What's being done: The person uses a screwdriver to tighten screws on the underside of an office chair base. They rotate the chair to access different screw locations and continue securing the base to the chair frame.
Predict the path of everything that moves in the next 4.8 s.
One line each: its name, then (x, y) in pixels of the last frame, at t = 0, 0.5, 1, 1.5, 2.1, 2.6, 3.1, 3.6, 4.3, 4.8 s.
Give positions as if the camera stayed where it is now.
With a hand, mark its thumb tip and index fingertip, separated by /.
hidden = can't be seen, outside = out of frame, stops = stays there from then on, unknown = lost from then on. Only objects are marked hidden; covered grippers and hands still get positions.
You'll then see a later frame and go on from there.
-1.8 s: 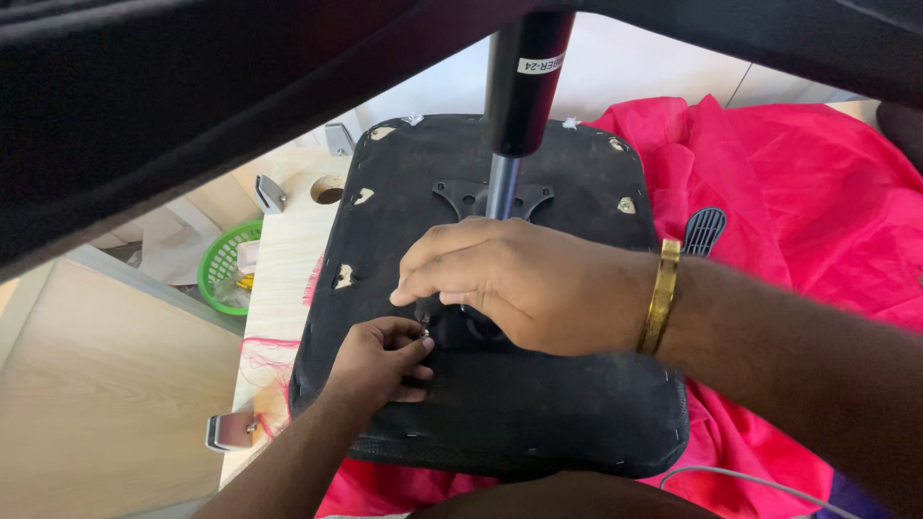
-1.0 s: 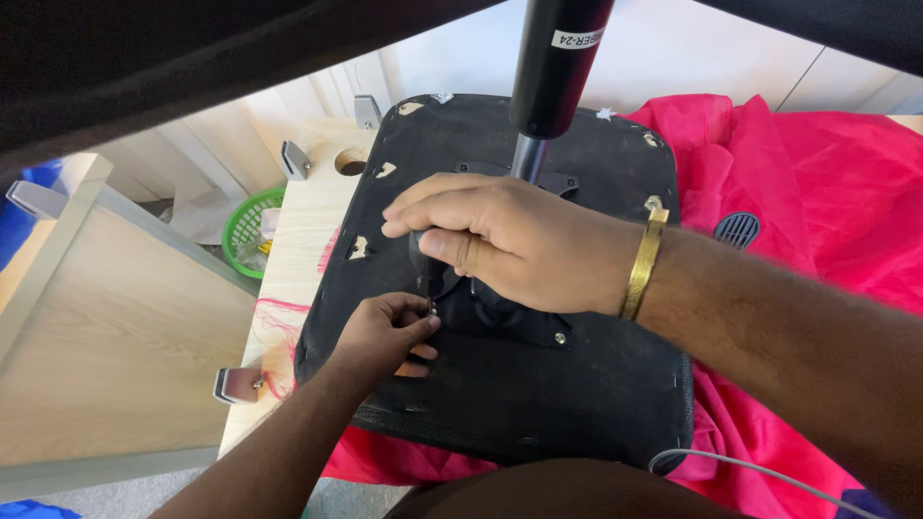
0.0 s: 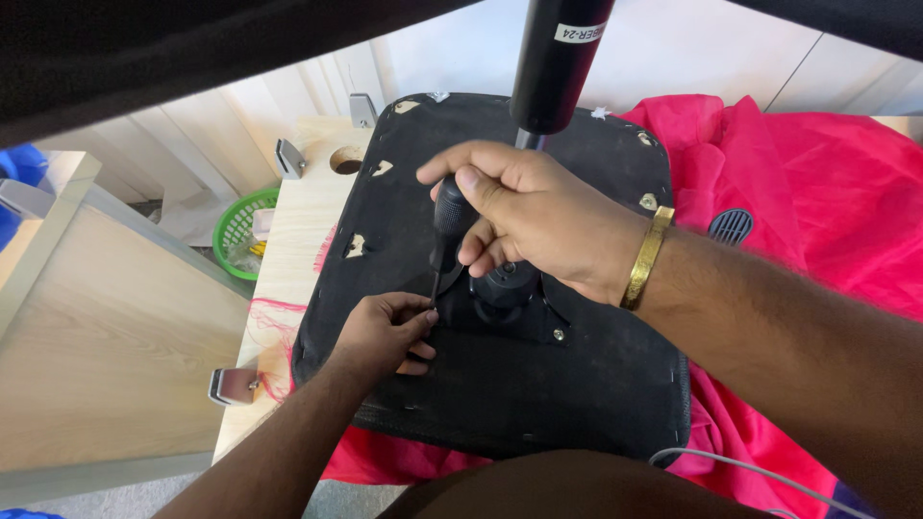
black-handled screwdriver: (447, 235) (458, 233) (466, 246) (456, 242) (474, 255) (473, 256) (465, 252) (455, 247) (444, 247) (432, 253)
right hand: (461, 175)/(427, 183) (463, 194)/(441, 198) (491, 211)/(462, 210) (443, 213)/(446, 196) (477, 219)/(502, 225) (479, 220)/(510, 229) (466, 230)/(467, 213) (454, 240)/(430, 218) (451, 229)/(425, 211) (432, 240)/(412, 220)

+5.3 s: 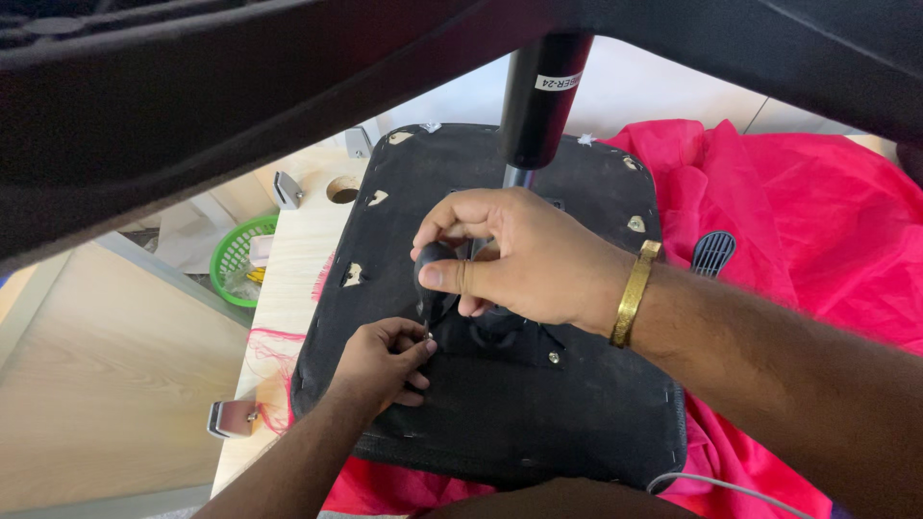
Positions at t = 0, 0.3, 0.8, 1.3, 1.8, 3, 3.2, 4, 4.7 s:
black-handled screwdriver: (433, 288) (428, 287) (428, 272) (434, 287) (424, 299) (440, 288) (443, 282) (455, 281) (448, 289)
right hand: (426, 277)/(415, 252) (414, 281)/(405, 259) (429, 241)/(421, 228) (442, 272)/(408, 251) (411, 281)/(432, 270) (437, 281)/(464, 255) (440, 268)/(476, 244) (448, 259)/(495, 251) (445, 279)/(468, 250)

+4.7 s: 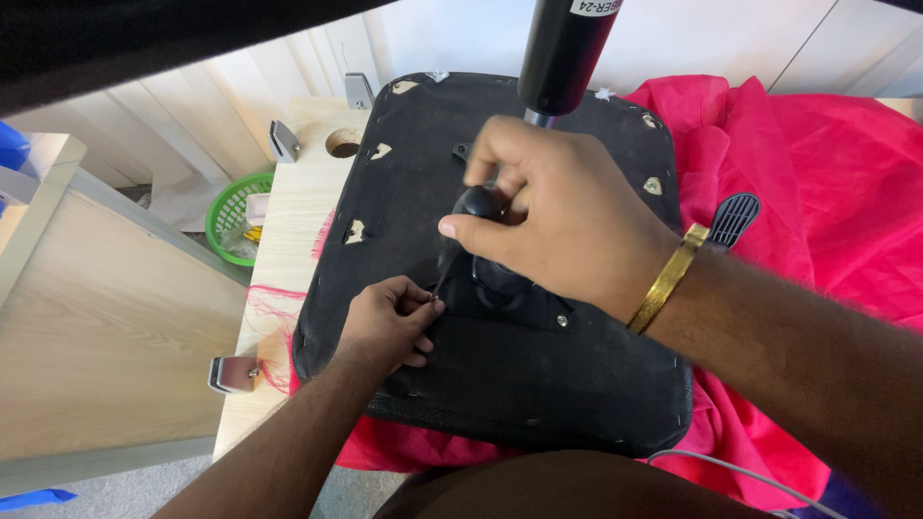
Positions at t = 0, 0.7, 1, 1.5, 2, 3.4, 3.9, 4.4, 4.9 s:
black-handled screwdriver: (461, 239) (449, 235) (446, 233) (445, 238) (451, 235) (435, 238) (435, 240) (440, 230) (443, 229)
right hand: (458, 229)/(484, 198) (477, 212)/(427, 196) (466, 220)/(421, 200) (441, 250)/(439, 212) (456, 221)/(433, 206) (424, 262)/(442, 221) (439, 224)/(404, 223) (435, 225)/(403, 192) (435, 206)/(429, 184)

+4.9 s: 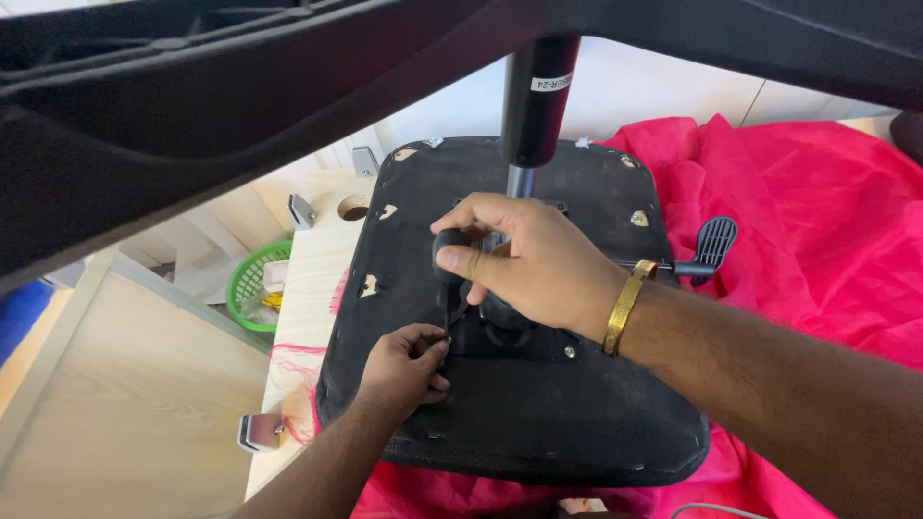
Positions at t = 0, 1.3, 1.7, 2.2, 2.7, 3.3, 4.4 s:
black-handled screwdriver: (450, 277) (469, 286) (447, 291) (441, 290) (438, 285) stops
left hand: (447, 345)/(449, 340) (444, 342)/(446, 344) (444, 341)/(449, 340) (441, 340)/(449, 339) (438, 340)/(446, 338) (440, 343)/(448, 337) (445, 285)/(450, 268)
right hand: (441, 259)/(435, 240) (482, 250)/(444, 249) (436, 274)/(422, 260) (419, 279)/(433, 272) (439, 258)/(418, 255) (421, 278)/(438, 259) (437, 312)/(431, 274)

